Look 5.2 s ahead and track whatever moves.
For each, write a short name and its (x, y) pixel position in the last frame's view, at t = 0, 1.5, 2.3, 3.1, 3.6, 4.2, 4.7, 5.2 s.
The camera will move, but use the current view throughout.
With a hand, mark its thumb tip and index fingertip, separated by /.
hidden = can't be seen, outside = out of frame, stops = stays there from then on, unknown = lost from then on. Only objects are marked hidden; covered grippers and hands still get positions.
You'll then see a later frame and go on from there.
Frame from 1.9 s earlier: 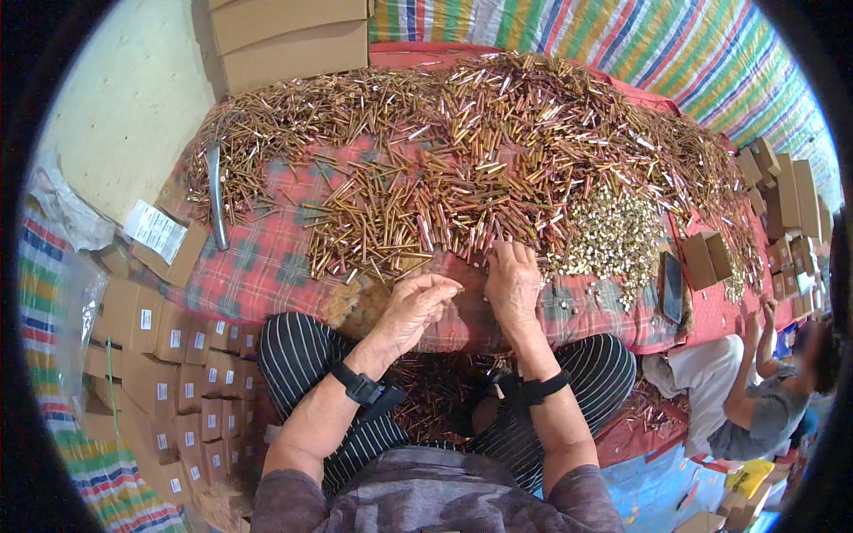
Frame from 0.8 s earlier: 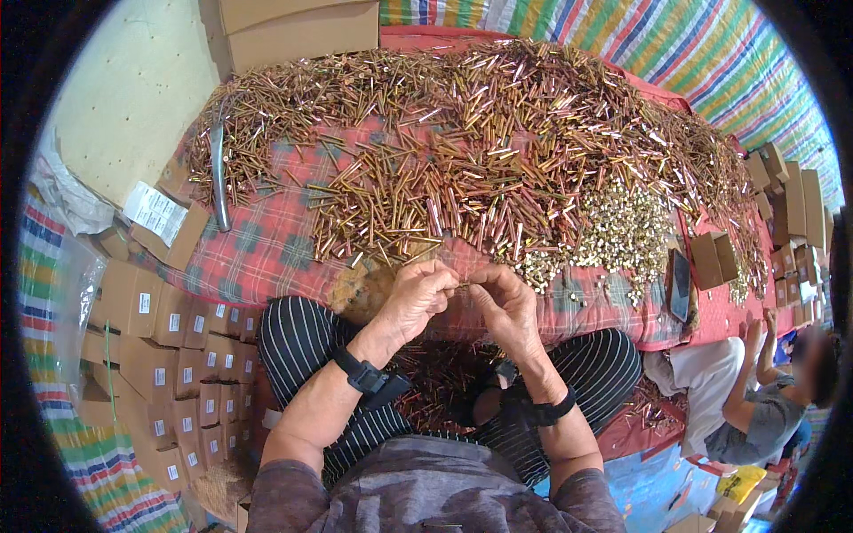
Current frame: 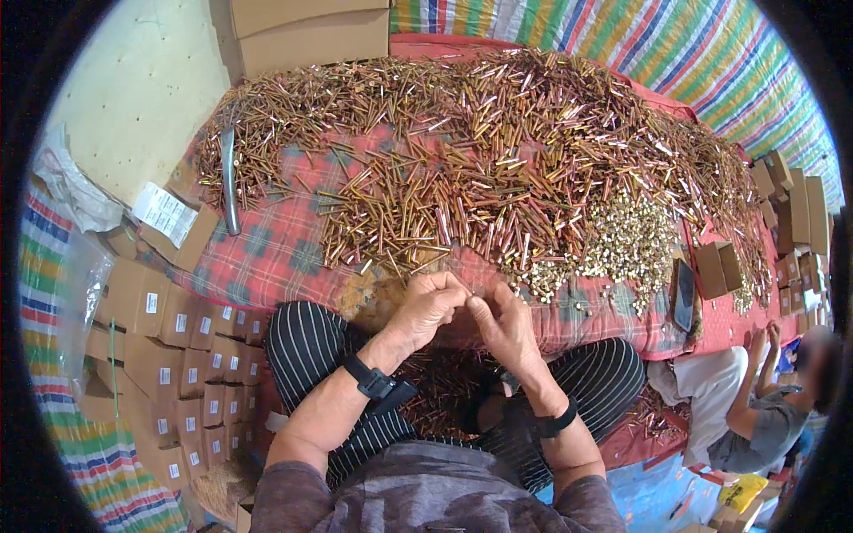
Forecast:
metal sleeve anchor bolt: hidden (501, 269) (488, 279) (465, 283) (466, 295) (464, 298) (466, 295) (458, 352)
left hand: (465, 293)/(463, 298) (467, 287)/(477, 278) (470, 288)/(476, 280) (458, 281)/(462, 278) (460, 287)/(459, 290) (460, 293)/(460, 295) (464, 293)/(462, 295) (455, 314)/(460, 308)
right hand: (474, 295)/(480, 310) (503, 270)/(517, 253) (492, 283)/(493, 268) (493, 289)/(491, 288) (477, 297)/(480, 291) (479, 290)/(484, 297) (475, 290)/(478, 305) (495, 283)/(500, 290)

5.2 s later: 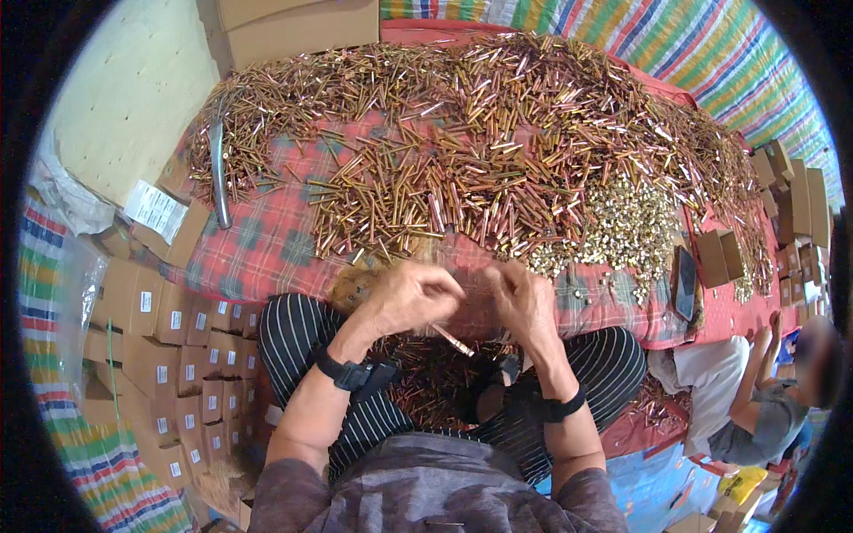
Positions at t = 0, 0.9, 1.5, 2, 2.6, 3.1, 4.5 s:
copper-colored metal sleeve: hidden (509, 249) (489, 261) (475, 264) (459, 259) (464, 272) (474, 331)
long brass screw: hidden (435, 238) (456, 256) hidden hidden hidden hidden
left hand: (450, 303)/(455, 296) (428, 257)/(429, 249) (436, 250)/(429, 240) (458, 264)/(460, 264) (449, 262)/(453, 259) (453, 269)/(455, 267) (461, 298)/(465, 292)
right hand: (492, 270)/(498, 278) (504, 258)/(511, 253) (511, 257)/(507, 256) (490, 268)/(487, 265) (489, 275)/(486, 265) (478, 275)/(473, 265) (491, 268)/(501, 274)

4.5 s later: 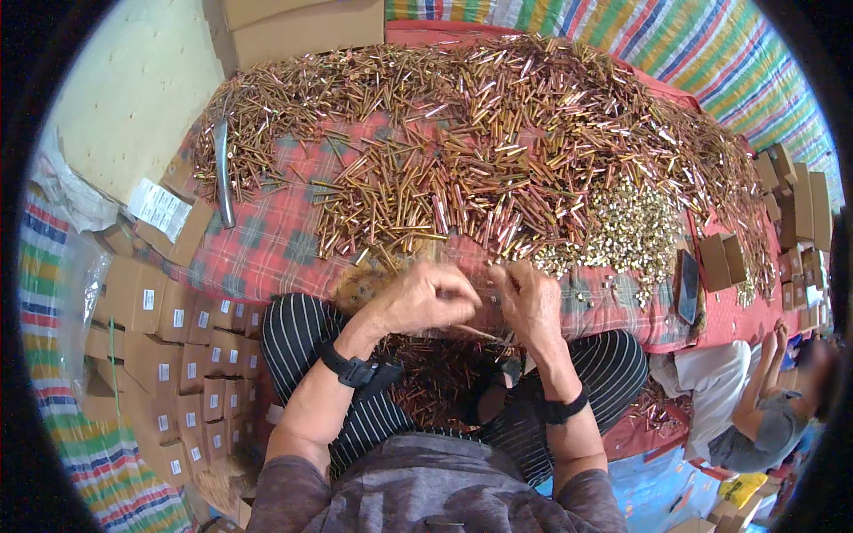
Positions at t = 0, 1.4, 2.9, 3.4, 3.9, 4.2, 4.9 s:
copper-colored metal sleeve: hidden (499, 262) (454, 255) (465, 270) (468, 275) (467, 277) (462, 285)
left hand: (464, 300)/(469, 294) (448, 257)/(440, 250) (443, 257)/(446, 254) (454, 268)/(455, 268) (458, 274)/(460, 273) (462, 279)/(462, 277) (461, 289)/(464, 290)
right hand: (495, 271)/(505, 276) (506, 262)/(507, 253) (475, 270)/(473, 259) (482, 275)/(479, 266) (478, 278)/(478, 275) (479, 275)/(486, 281) (473, 285)/(486, 294)

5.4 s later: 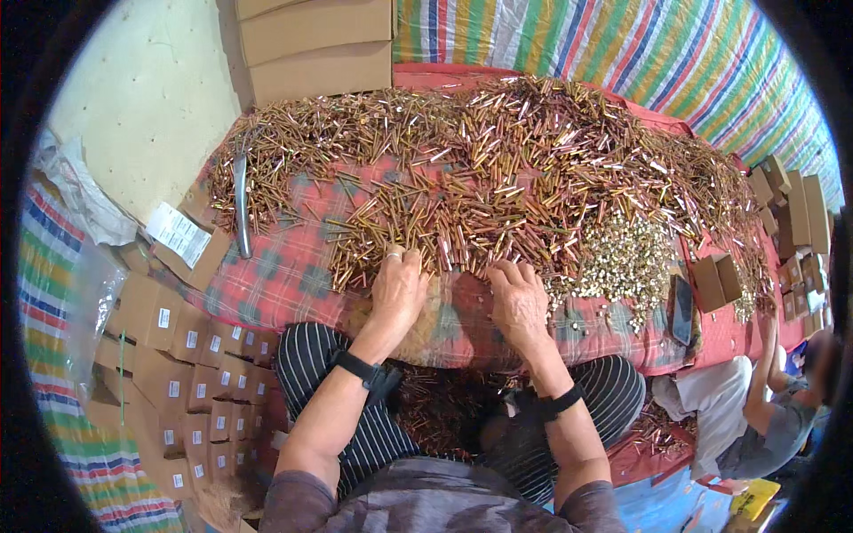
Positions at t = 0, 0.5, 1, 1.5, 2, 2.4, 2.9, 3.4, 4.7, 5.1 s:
long brass screw: hidden hidden (430, 272) (459, 293) (437, 274) (446, 284) (463, 286) hidden hidden hidden
copper-colored metal sleeve: hidden hidden (505, 274) (469, 286) (466, 287) (473, 293) (500, 279) (473, 290) (469, 304) (470, 303)
left hand: (425, 276)/(417, 262) (416, 278)/(415, 268) (423, 279)/(427, 261) (458, 299)/(466, 294) (447, 277)/(447, 271) (452, 286)/(454, 280) (461, 291)/(462, 285) (464, 288)/(471, 289) (463, 301)/(465, 301) (467, 307)/(468, 307)
right hand: (497, 290)/(497, 276) (501, 287)/(498, 278) (503, 299)/(504, 294) (475, 293)/(477, 285) (475, 294)/(469, 286) (475, 299)/(481, 285) (499, 280)/(508, 269) (481, 297)/(479, 285) (477, 304)/(478, 303) (474, 303)/(480, 306)

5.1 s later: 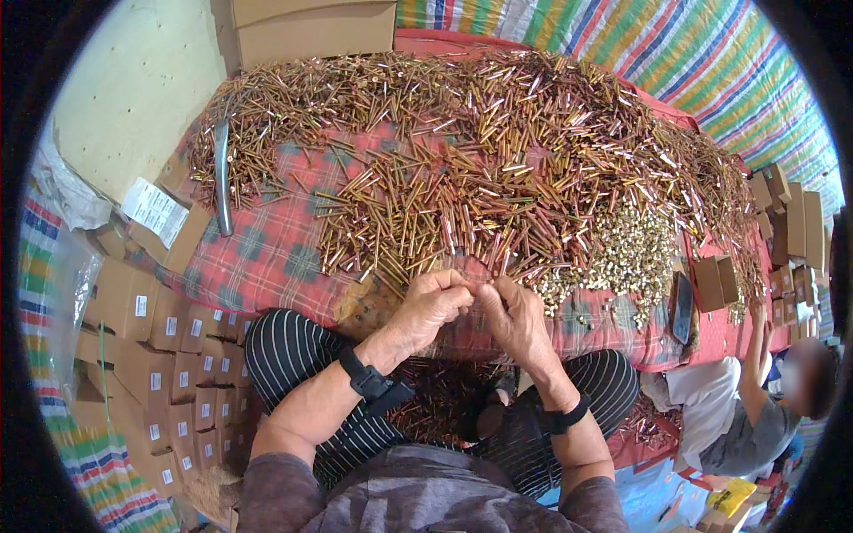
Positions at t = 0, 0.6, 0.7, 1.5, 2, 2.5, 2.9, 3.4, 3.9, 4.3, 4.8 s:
copper-colored metal sleeve: hidden hidden hidden (503, 266) (486, 272) (466, 270) (469, 275) (472, 284) (471, 289) (470, 355) hidden
left hand: (470, 295)/(471, 294) (437, 265)/(438, 251) (434, 266)/(433, 254) (450, 262)/(447, 256) (456, 268)/(463, 263) (457, 272)/(464, 270) (457, 273)/(458, 275) (462, 281)/(462, 280) (467, 288)/(466, 287) (471, 327)/(474, 320) (430, 289)/(423, 280)
right hand: (479, 291)/(484, 294) (521, 281)/(515, 271) (524, 284)/(514, 272) (518, 266)/(520, 256) (509, 272)/(508, 268) (489, 299)/(486, 288) (493, 293)/(491, 286) (484, 285)/(482, 278) (483, 282)/(486, 284) (507, 277)/(514, 294) (503, 306)/(512, 298)

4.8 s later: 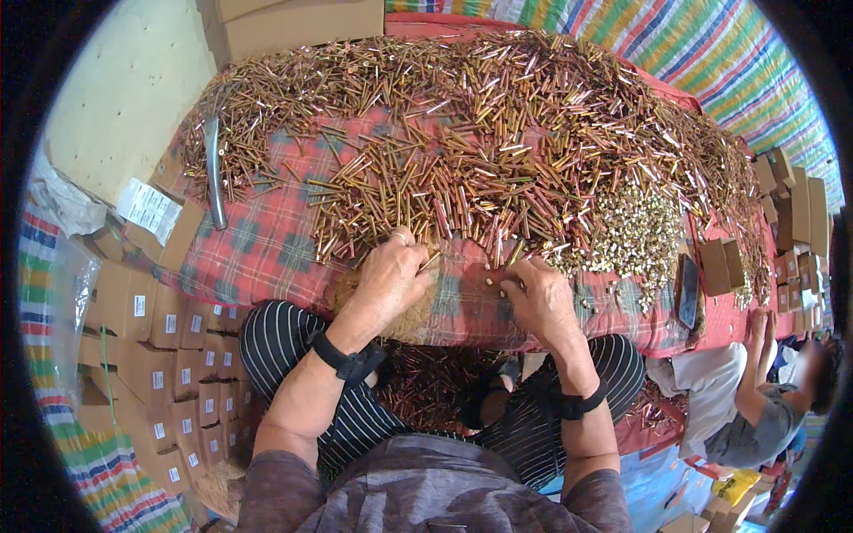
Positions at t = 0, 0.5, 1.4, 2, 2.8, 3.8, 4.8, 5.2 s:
long brass screw: (429, 260) (455, 242) (446, 244) hidden hidden hidden hidden hidden
copper-colored metal sleeve: (514, 253) (519, 247) (479, 268) (465, 270) (465, 268) (476, 269) stops
left hand: (428, 274)/(420, 265) (452, 249)/(459, 249) (455, 252)/(461, 242) (464, 270)/(471, 262) (457, 264)/(464, 264) (465, 268)/(466, 268) (470, 277)/(472, 275) (470, 278)/(474, 275)
right hand: (503, 290)/(512, 282) (519, 271)/(522, 264) (485, 275)/(480, 263) (487, 280)/(478, 263) (505, 293)/(502, 282) (495, 268)/(491, 261) (485, 274)/(491, 282) (483, 273)/(487, 278)

